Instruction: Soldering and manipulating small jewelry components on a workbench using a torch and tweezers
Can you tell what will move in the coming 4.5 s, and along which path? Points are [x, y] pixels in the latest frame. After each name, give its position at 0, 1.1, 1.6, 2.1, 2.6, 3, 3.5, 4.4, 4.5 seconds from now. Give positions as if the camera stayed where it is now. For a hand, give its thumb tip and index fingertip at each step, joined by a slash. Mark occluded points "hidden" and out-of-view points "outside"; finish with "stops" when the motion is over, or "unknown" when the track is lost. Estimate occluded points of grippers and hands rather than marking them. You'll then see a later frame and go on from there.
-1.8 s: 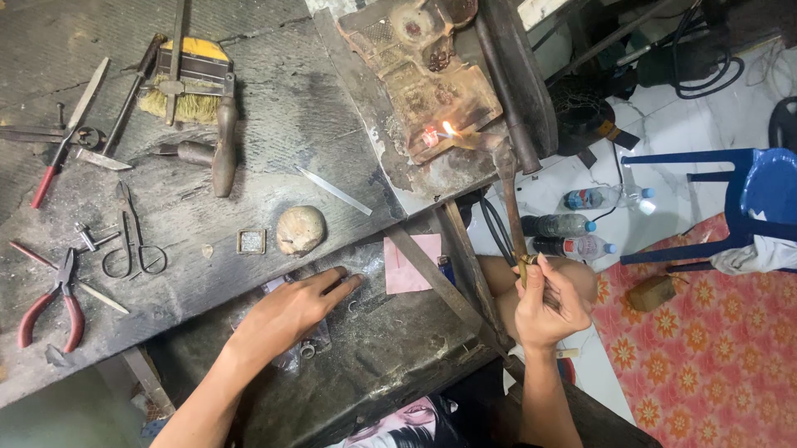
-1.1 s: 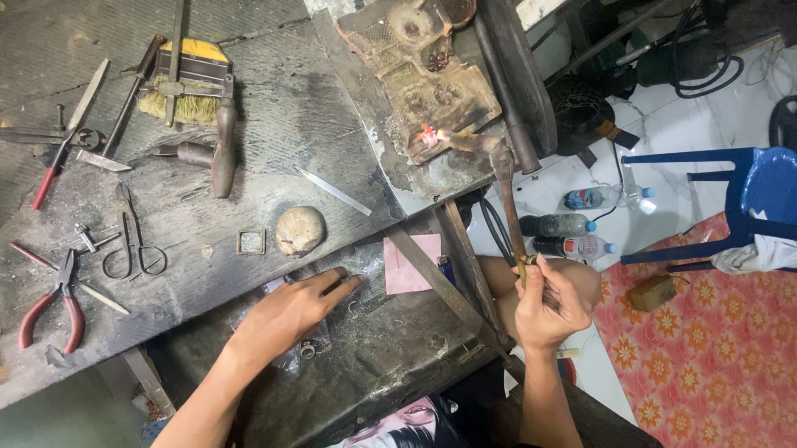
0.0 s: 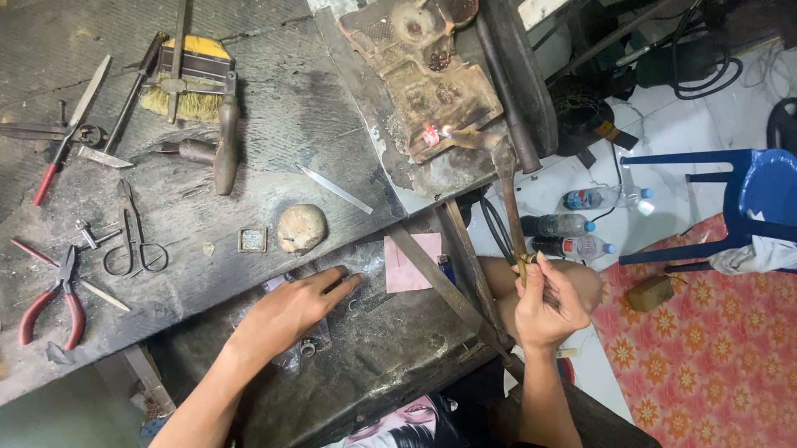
gas torch with brass handle: [516, 229] [528, 219] [525, 12] [515, 14] stops
steel tweezers: [337, 190] [337, 190] [337, 190] [337, 190] [391, 187] [452, 183] [458, 179] stops
right hand: [535, 263]/[542, 257] [547, 246]/[550, 232] [528, 35]/outside [398, 112]/[395, 114] [400, 207]/[394, 183] [451, 193]/[458, 186] [454, 184]/[459, 178] stops

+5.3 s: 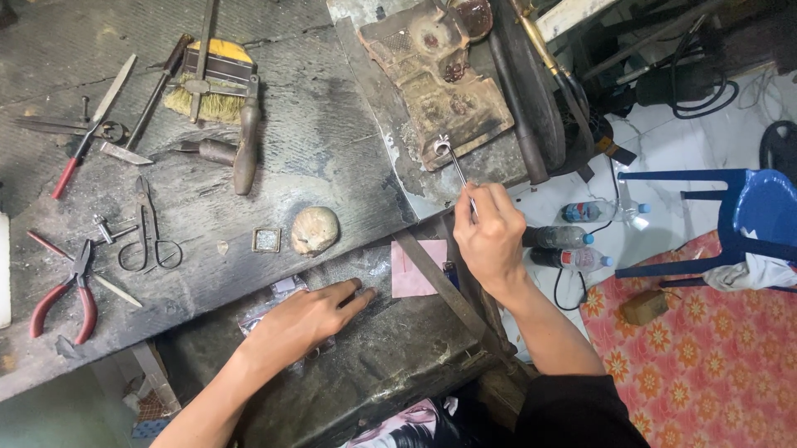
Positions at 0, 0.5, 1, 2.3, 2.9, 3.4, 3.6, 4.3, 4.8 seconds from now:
steel tweezers: [463, 179] [466, 182] [364, 220] [373, 276] [376, 238] [400, 238] [402, 243] [418, 252] [433, 162]
small silver ring: [442, 147] [436, 147] [310, 176] [314, 190] [323, 166] [363, 199] [366, 207] [387, 223] [401, 128]
left hand: [311, 312]/[368, 288] [312, 313]/[368, 289] [322, 316]/[367, 297] [328, 319]/[370, 299] [322, 316]/[366, 301] stops
right hand: [466, 188]/[468, 198] [463, 181]/[466, 189] [368, 219]/[373, 218] [366, 279]/[374, 294] [378, 242]/[391, 240] [408, 248]/[411, 256] [408, 255]/[414, 261] [418, 256]/[426, 270] [434, 179]/[443, 173]

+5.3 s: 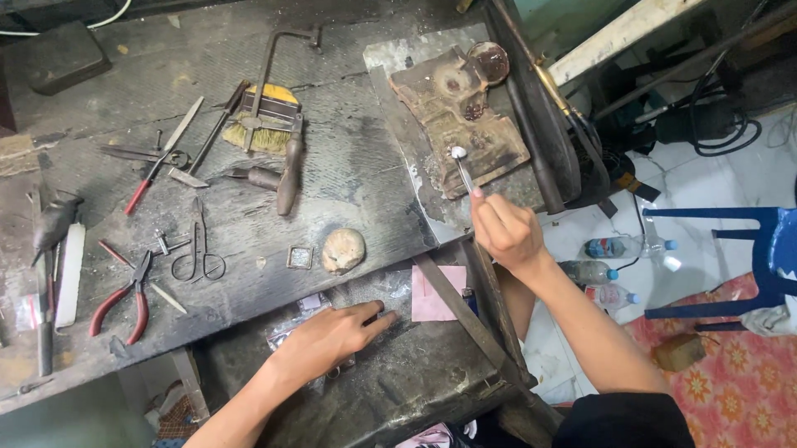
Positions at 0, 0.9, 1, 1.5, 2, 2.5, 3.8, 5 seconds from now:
steel tweezers: [471, 187] [477, 196] [478, 197] [483, 175] [498, 169] stops
small silver ring: [458, 152] [459, 161] [460, 162] [451, 156] [467, 174] stops
right hand: [475, 193]/[490, 231] [472, 193]/[477, 199] [472, 193]/[479, 202] [483, 178]/[483, 176] [503, 167]/[501, 165] [502, 163]/[501, 160] [502, 173]/[502, 169] [501, 174]/[496, 167]

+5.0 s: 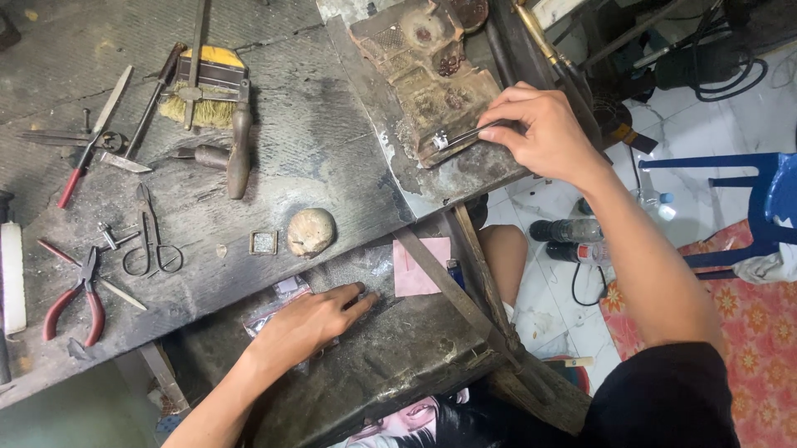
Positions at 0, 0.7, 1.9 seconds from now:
steel tweezers: [477, 132] [451, 173] [477, 130]
small silver ring: [441, 141] [387, 168] [439, 140]
right hand: [480, 136]/[475, 128] [451, 169]/[453, 182] [476, 135]/[472, 128]

